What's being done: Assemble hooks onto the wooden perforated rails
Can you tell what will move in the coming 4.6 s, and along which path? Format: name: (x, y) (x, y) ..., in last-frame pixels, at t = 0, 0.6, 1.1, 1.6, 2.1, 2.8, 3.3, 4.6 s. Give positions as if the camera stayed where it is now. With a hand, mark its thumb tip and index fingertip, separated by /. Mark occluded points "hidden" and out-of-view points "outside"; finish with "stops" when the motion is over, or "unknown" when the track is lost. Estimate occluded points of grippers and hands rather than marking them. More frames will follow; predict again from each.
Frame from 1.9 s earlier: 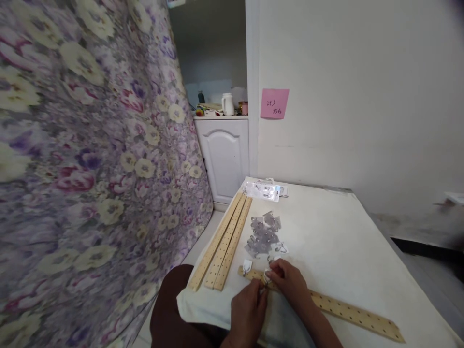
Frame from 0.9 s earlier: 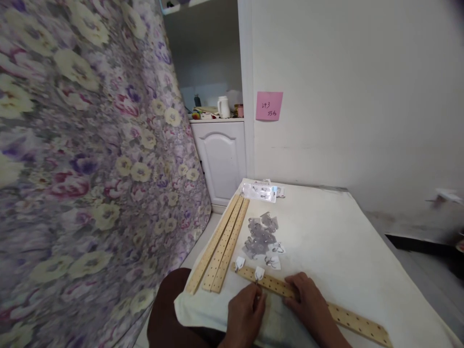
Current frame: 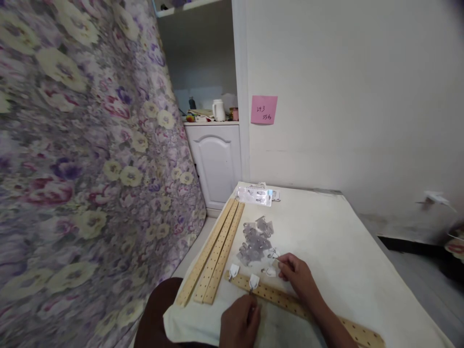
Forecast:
white adhesive hook: (276, 259) (278, 284) (281, 289) (284, 297) (279, 299) (278, 296) stops
left hand: (256, 305)/(255, 316) (272, 279)/(278, 297) (281, 290)/(280, 301) (288, 302)/(284, 309) (288, 316)/(278, 305) (278, 310)/(277, 311) (281, 308)/(280, 310) (281, 307)/(281, 312)
right hand: (280, 263)/(277, 265) (287, 291)/(285, 292) (293, 295)/(284, 295) (291, 292)/(287, 291) (287, 294)/(281, 295) (286, 290)/(280, 292) stops

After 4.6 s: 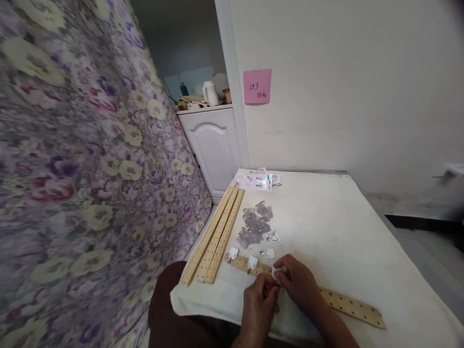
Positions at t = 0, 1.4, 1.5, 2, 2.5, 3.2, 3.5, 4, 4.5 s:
white adhesive hook: (268, 253) (268, 253) (268, 253) (268, 253) (269, 251) (294, 260) (303, 283) stops
left hand: (276, 286)/(276, 290) (275, 290)/(273, 287) (274, 290)/(272, 287) (267, 275)/(272, 281) (259, 251)/(263, 253) (286, 267)/(290, 274) (305, 296)/(303, 297) (309, 300)/(308, 300) (308, 299)/(307, 299)
right hand: (281, 272)/(277, 270) (287, 264)/(283, 261) (285, 267)/(281, 263) (288, 261)/(284, 259) (297, 253)/(293, 253) (297, 256)/(292, 253) (304, 276)/(298, 275) (308, 277)/(303, 278) (307, 277)/(303, 278)

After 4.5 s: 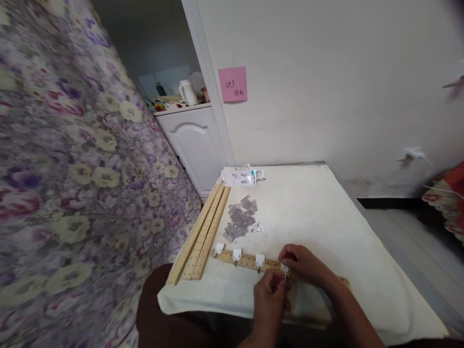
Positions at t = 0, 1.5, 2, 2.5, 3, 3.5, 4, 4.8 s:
white adhesive hook: (257, 228) (257, 228) (257, 228) (257, 228) (257, 228) (271, 233) (298, 255) (313, 273)
left hand: (286, 282)/(285, 281) (287, 282)/(286, 284) (284, 286)/(285, 286) (257, 254)/(261, 255) (249, 231)/(252, 234) (269, 241)/(270, 246) (296, 270)/(297, 275) (323, 297)/(318, 291)
right hand: (286, 262)/(283, 263) (286, 268)/(281, 263) (285, 269)/(282, 265) (289, 252)/(287, 252) (293, 246)/(291, 246) (294, 245)/(291, 244) (298, 247)/(298, 250) (313, 264)/(311, 267)

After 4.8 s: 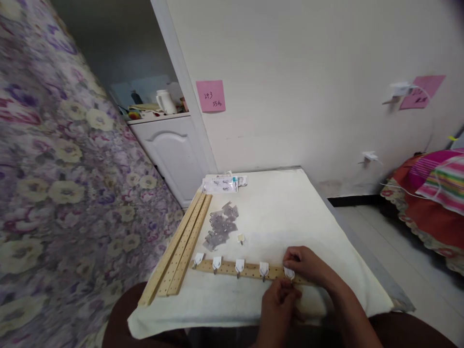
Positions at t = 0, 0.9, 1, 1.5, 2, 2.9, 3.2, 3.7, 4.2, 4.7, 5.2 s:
white adhesive hook: (241, 239) (241, 239) (241, 239) (241, 239) (241, 239) (241, 239) (241, 239) (241, 237) (241, 236) (262, 238) (283, 257)
left hand: (297, 295)/(293, 290) (294, 295)/(291, 289) (293, 294)/(292, 289) (293, 296)/(291, 288) (292, 297)/(292, 289) (290, 301)/(288, 290) (290, 301)/(289, 292) (243, 244)/(248, 247) (240, 239)/(241, 242) (262, 242)/(260, 248) (279, 254)/(276, 260)
right hand: (288, 264)/(287, 267) (289, 268)/(287, 268) (289, 268)/(287, 268) (289, 269)/(286, 267) (290, 272)/(288, 268) (290, 263)/(286, 258) (304, 245)/(302, 248) (302, 245)/(302, 248) (301, 245)/(302, 249) (294, 243)/(290, 239) (288, 254)/(283, 249)

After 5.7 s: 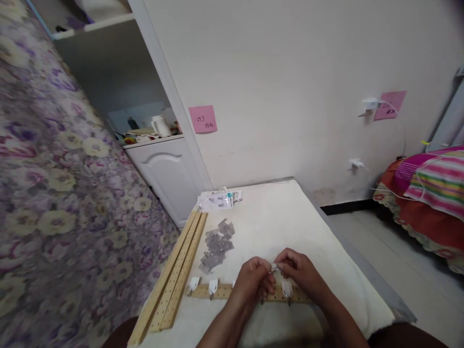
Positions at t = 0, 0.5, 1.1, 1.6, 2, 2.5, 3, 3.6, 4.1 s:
white adhesive hook: (275, 268) (273, 258) (275, 271) (278, 279) (278, 277) (296, 278) (317, 296) (314, 293) (314, 290)
left hand: (272, 262)/(270, 269) (269, 265)/(272, 261) (267, 269)/(271, 274) (267, 267)/(273, 272) (266, 269)/(273, 274) (285, 294)/(286, 288) (322, 310)/(327, 319) (315, 300)/(329, 312) (319, 300)/(329, 310)
right hand: (278, 265)/(278, 267) (274, 259)/(274, 253) (278, 255)/(274, 261) (275, 265)/(276, 268) (279, 267)/(278, 269) (296, 268)/(292, 269) (313, 285)/(309, 290) (314, 283)/(305, 285) (314, 275)/(308, 278)

